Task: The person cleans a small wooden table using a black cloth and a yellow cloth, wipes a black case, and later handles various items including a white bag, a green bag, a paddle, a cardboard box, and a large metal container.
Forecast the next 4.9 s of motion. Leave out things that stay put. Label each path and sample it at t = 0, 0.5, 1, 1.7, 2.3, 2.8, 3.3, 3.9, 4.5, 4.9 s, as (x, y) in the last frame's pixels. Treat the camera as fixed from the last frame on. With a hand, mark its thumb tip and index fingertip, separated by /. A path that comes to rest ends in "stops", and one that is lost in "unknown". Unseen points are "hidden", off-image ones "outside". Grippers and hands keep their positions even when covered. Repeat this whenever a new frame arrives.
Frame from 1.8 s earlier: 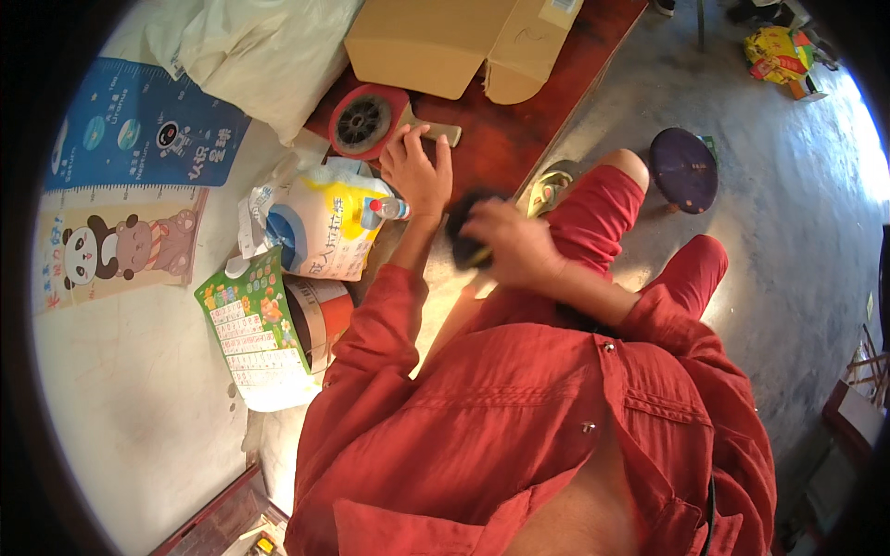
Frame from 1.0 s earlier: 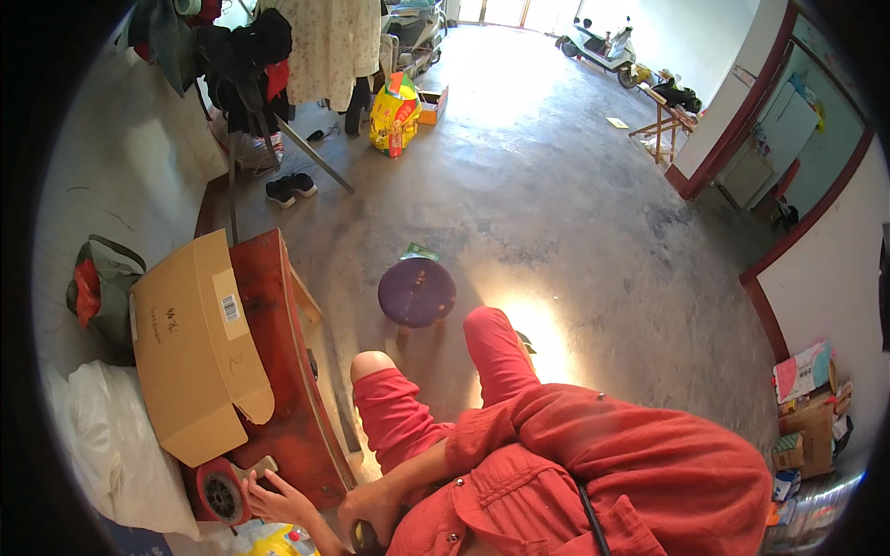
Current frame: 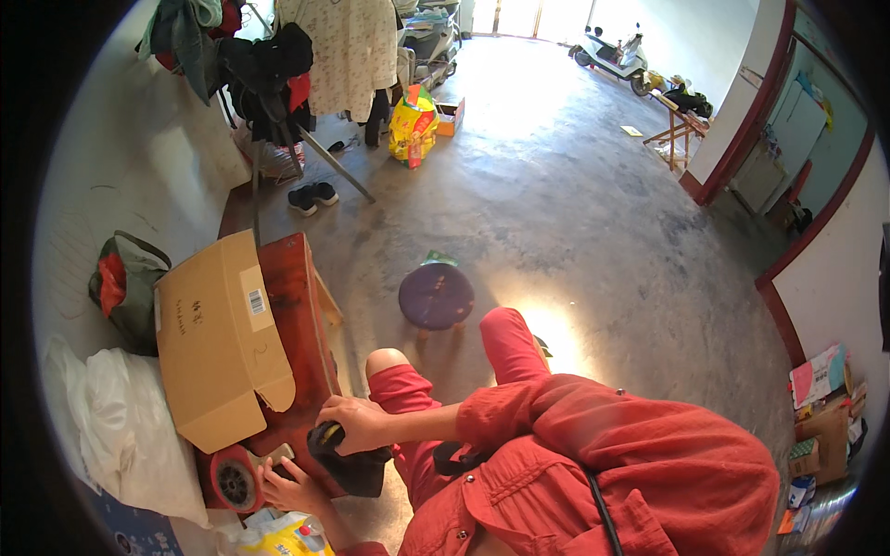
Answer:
black and yellow cloth bundle: (345, 459) (376, 502) (366, 508) (336, 388) (436, 316) (480, 261) (498, 266) (446, 315) (546, 341) (668, 314)
left hand: (279, 461)/(266, 462) (281, 457)/(269, 458) (287, 455)/(272, 456) (285, 458)/(272, 458) (353, 436)/(327, 406) (350, 442)/(326, 404) (347, 421)/(324, 384) (342, 441)/(336, 421) (362, 446)/(353, 433) (485, 335)/(484, 337)
right hand: (346, 454)/(324, 432) (381, 503)/(346, 490) (395, 510)/(363, 506) (344, 409)/(333, 381) (442, 299)/(437, 289) (496, 246)/(486, 244) (512, 249)/(497, 247) (448, 301)/(444, 307) (558, 327)/(553, 338) (678, 300)/(666, 313)

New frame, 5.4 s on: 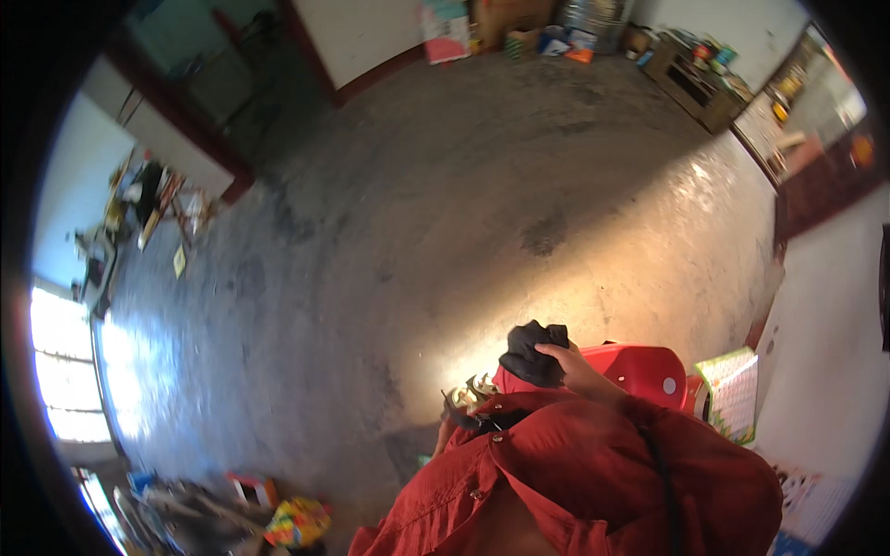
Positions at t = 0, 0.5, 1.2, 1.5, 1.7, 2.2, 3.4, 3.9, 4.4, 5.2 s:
black and yellow cloth bundle: (534, 352) (592, 315) (654, 222) (699, 187) (709, 189) (739, 145) (746, 88) (749, 78) (737, 64) (743, 77)
left hand: (475, 392)/(474, 383) (480, 343)/(478, 342) (520, 215)/(513, 227) (577, 154)/(572, 164) (611, 125)/(609, 133) (643, 130)/(637, 138) (739, 79)/(735, 84) (746, 75)/(742, 81) (734, 60)/(737, 65) (748, 80)/(741, 79)
right hand: (542, 346)/(539, 336) (603, 305)/(596, 303) (674, 218)/(660, 215) (722, 191)/(704, 188) (726, 190)/(712, 188) (749, 146)/(741, 142) (752, 87)/(747, 90) (751, 75)/(749, 77) (753, 74)/(753, 74) (742, 93)/(745, 91)

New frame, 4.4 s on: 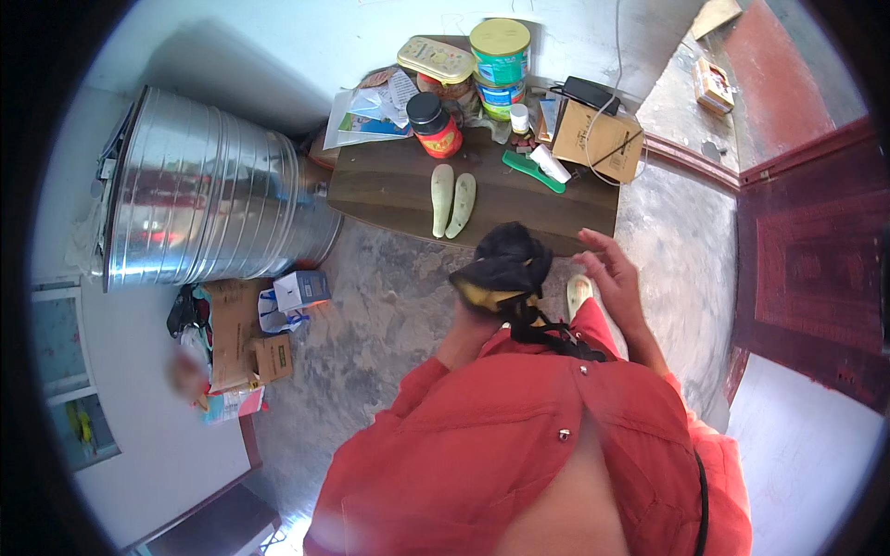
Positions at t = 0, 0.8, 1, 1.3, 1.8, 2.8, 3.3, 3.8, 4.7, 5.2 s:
black and yellow cloth bundle: (501, 270) (541, 330) (543, 326) (540, 326) (545, 337) (549, 351) (548, 341) (526, 327) (469, 343) (448, 364)
left hand: (478, 275)/(506, 256) (562, 328)/(539, 320) (565, 326)/(543, 319) (563, 322)/(542, 316) (530, 354)/(534, 329) (533, 370)/(538, 346) (532, 359)/(537, 335) (539, 324)/(525, 312) (459, 356)/(456, 332) (434, 385)/(432, 359)
right hand: (588, 260)/(593, 232) (598, 120)/(605, 92) (600, 119)/(604, 89) (598, 120)/(601, 91) (599, 121)/(602, 91) (596, 123)/(602, 91) (625, 134)/(637, 111) (641, 232)/(642, 218) (606, 225)/(603, 223) (588, 228)/(585, 224)

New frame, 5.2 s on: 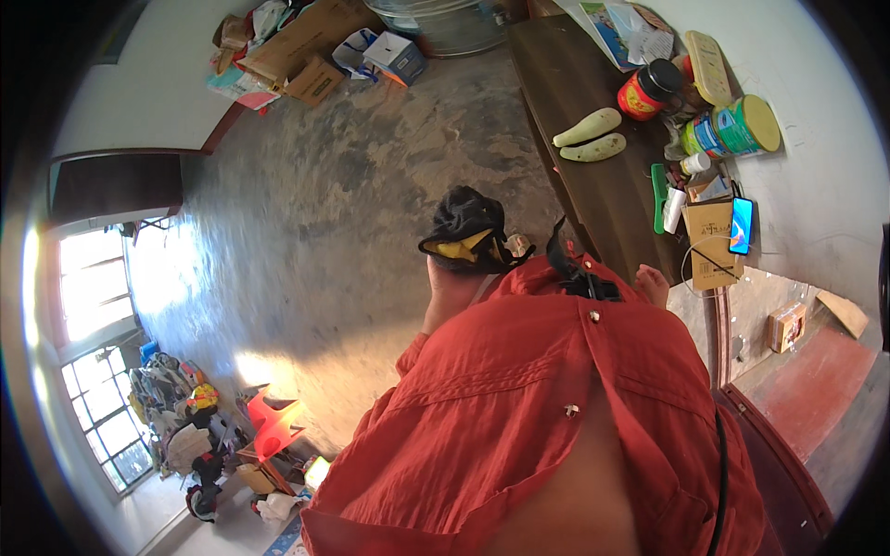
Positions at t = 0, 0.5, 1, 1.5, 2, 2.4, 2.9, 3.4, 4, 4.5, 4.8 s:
black and yellow cloth bundle: (467, 231) (409, 237) (386, 227) (338, 101) outside outside outside outside outside outside outside
left hand: (439, 232)/(460, 213) (412, 248)/(410, 228) (386, 231)/(384, 220) (324, 109)/(334, 101) outside outside outside unknown
right hand: (639, 269)/(639, 264) (609, 244)/(609, 240) (564, 182)/(563, 180) (494, 59)/(493, 61) outside outside outside outside outside outside outside

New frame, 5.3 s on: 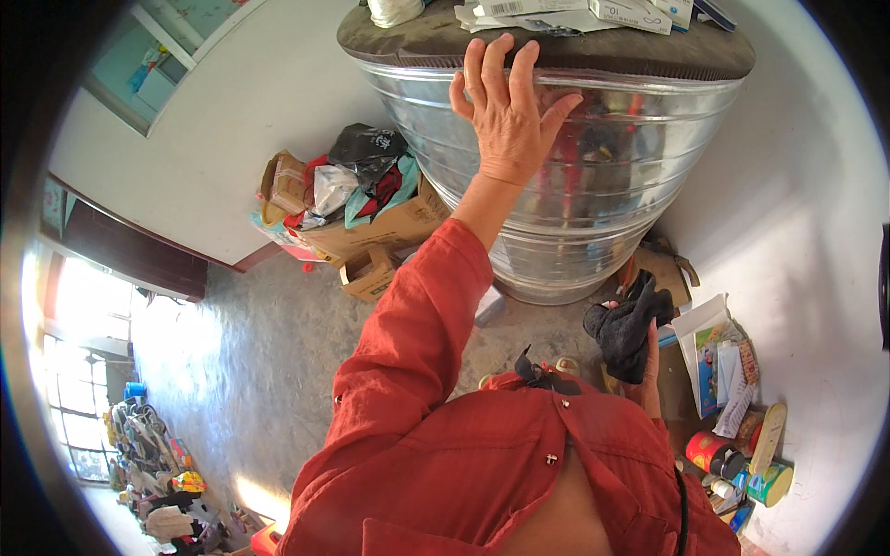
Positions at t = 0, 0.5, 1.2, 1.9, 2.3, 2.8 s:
black and yellow cloth bundle: (627, 325) (656, 287) (645, 317) (633, 324) (640, 327) (667, 359)
left hand: (576, 100)/(531, 48) (572, 109)/(534, 52) (554, 91)/(530, 50) (580, 107)/(530, 50) (550, 78)/(521, 41) (559, 83)/(509, 36)
right hand: (657, 316)/(628, 299) (684, 284)/(652, 258) (673, 311)/(642, 292) (662, 319)/(635, 300) (663, 324)/(643, 306) (686, 357)/(669, 337)

